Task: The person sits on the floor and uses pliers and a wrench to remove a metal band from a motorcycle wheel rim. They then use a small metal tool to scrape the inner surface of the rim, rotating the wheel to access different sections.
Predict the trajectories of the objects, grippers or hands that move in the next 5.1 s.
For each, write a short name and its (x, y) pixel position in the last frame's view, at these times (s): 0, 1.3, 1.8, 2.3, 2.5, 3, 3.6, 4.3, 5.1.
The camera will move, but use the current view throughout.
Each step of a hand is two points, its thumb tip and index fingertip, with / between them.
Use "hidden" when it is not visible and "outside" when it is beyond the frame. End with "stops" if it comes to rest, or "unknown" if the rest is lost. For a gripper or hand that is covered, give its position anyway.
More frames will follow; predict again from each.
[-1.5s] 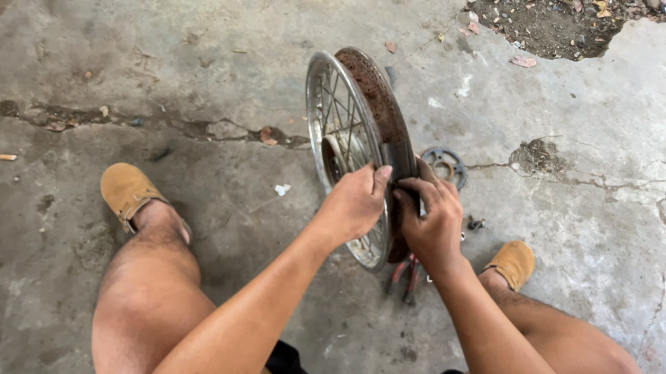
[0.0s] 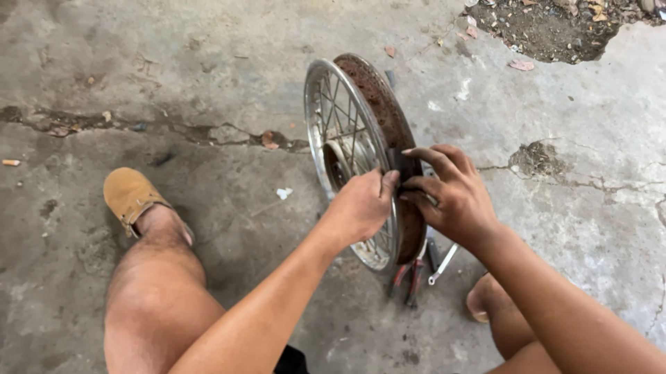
left hand: (393, 172)/(386, 193) (367, 159)/(385, 122) (369, 159)/(386, 128) (371, 164)/(386, 132) (371, 165)/(387, 132) (371, 163)/(385, 129) (369, 167)/(384, 132) (369, 170)/(379, 128) (372, 164)/(376, 116)
right hand: (400, 194)/(406, 182) (384, 181)/(384, 172) (382, 181)/(377, 171) (388, 179)/(384, 170) (388, 179)/(385, 173) (391, 183)/(383, 171) (390, 184)/(383, 178) (391, 183)/(385, 178) (385, 177)/(386, 169)

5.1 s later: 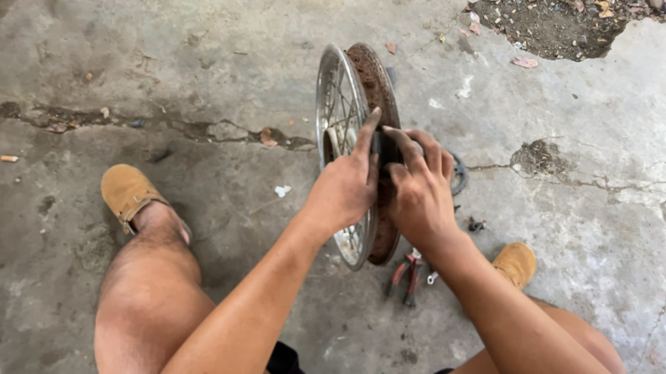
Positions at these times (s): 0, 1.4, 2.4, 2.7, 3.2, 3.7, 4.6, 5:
rusty spoked motorcycle wheel rim: (359, 154) (359, 149) (353, 133) (350, 130) (349, 141) (345, 147) (324, 166) (324, 166)
left hand: (374, 162)/(378, 114) (373, 153)/(388, 121) (377, 151)/(381, 124) (382, 166)/(379, 127) (376, 184)/(375, 155) (420, 247)/(430, 239) (386, 284)/(387, 278) (389, 286)/(387, 282)
right hand: (387, 175)/(387, 168) (388, 165)/(383, 163) (386, 157)/(390, 129) (389, 165)/(409, 131) (385, 178)/(394, 149) (412, 244)/(402, 233) (390, 285)/(394, 280) (388, 292)/(401, 287)

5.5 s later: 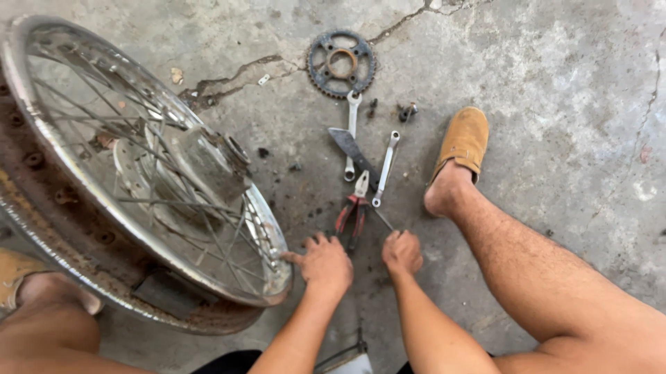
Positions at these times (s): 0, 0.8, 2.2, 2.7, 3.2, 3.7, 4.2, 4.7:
rusty spoked motorcycle wheel rim: (140, 179) (227, 159) (190, 132) (194, 137) (194, 136) (189, 134) (190, 130) (192, 128)
dark metal spoke wrench: (387, 222) (251, 121) (267, 224) (283, 190) (287, 186) (275, 185) (279, 187) (282, 199)
left hand: (334, 253)/(330, 245) (243, 258)/(239, 240) (159, 255)/(170, 291) (170, 252)/(179, 281) (165, 248)/(174, 273) (154, 245)/(174, 252) (148, 243)/(180, 261) (96, 243)/(150, 286)
right hand: (411, 197)/(424, 194) (284, 144)/(275, 189) (275, 215)/(309, 236) (288, 166)/(297, 178) (292, 163)/(297, 175) (282, 154)/(279, 171) (285, 161)/(282, 176) (288, 178)/(283, 191)

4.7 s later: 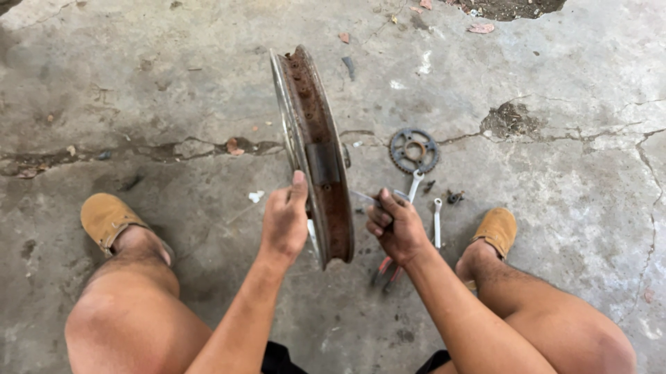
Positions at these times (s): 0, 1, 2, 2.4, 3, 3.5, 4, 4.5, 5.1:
dark metal spoke wrench: (375, 201) (376, 197) (377, 169) (379, 198) (379, 184) (388, 177) (399, 176) (372, 199) (372, 201)
left hand: (295, 176)/(302, 212) (322, 189)/(319, 210) (330, 199)/(322, 215) (327, 191)/(320, 209) (329, 192)/(324, 208) (326, 193)/(325, 192) (322, 190)/(320, 185) (323, 190)/(321, 188) (328, 201)/(325, 210)
right hand: (384, 189)/(376, 196) (388, 181)/(379, 190) (391, 137)/(379, 160) (413, 181)/(389, 193) (405, 161)/(385, 176) (380, 176)/(367, 176) (395, 174)/(381, 174) (375, 199)/(373, 212) (368, 204)/(368, 215)

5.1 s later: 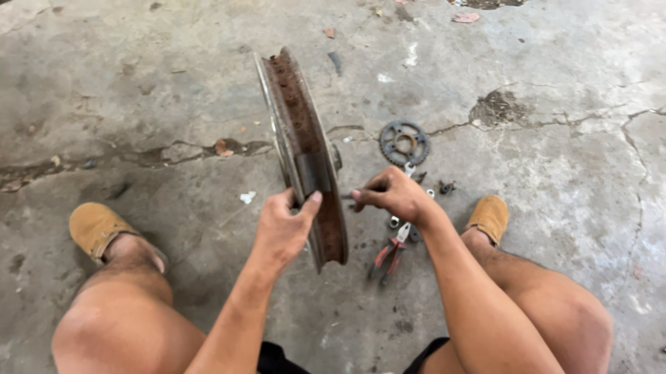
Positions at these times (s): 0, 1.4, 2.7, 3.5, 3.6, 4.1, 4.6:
dark metal spoke wrench: (362, 195) (380, 181) (368, 177) (364, 160) (358, 142) (368, 176) (374, 175)
left hand: (317, 197)/(315, 206) (317, 188)/(317, 187) (317, 189)/(310, 174) (322, 192)/(320, 174) (324, 194)/(326, 177) (321, 189)/(321, 177) (326, 187)/(327, 179)
right hand: (358, 199)/(359, 209) (403, 167)/(389, 172) (393, 162)/(379, 170) (383, 141)/(369, 156) (361, 123)/(352, 146) (390, 159)/(374, 169) (394, 158)/(380, 163)

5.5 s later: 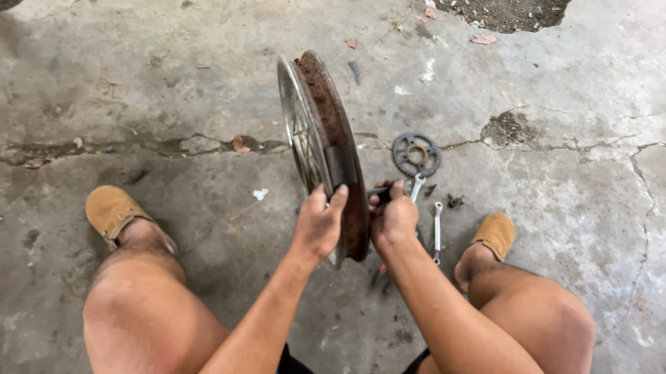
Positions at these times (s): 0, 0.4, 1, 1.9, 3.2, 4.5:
rusty spoked motorcycle wheel rim: (324, 157) (323, 156) (320, 156) (322, 159) (348, 156) (325, 162)
dark metal spoke wrench: (385, 191) (385, 187) (390, 186) (389, 185) (387, 184) (364, 154)
left hand: (345, 189)/(346, 189) (346, 191)/(349, 193) (346, 191)/(349, 193) (350, 193)/(353, 199) (340, 191)/(329, 162) (326, 194)/(318, 184)
right hand: (403, 181)/(389, 183) (407, 178)/(389, 181) (409, 170)/(391, 173) (406, 171)/(392, 175) (401, 165)/(383, 172) (345, 152)/(358, 156)

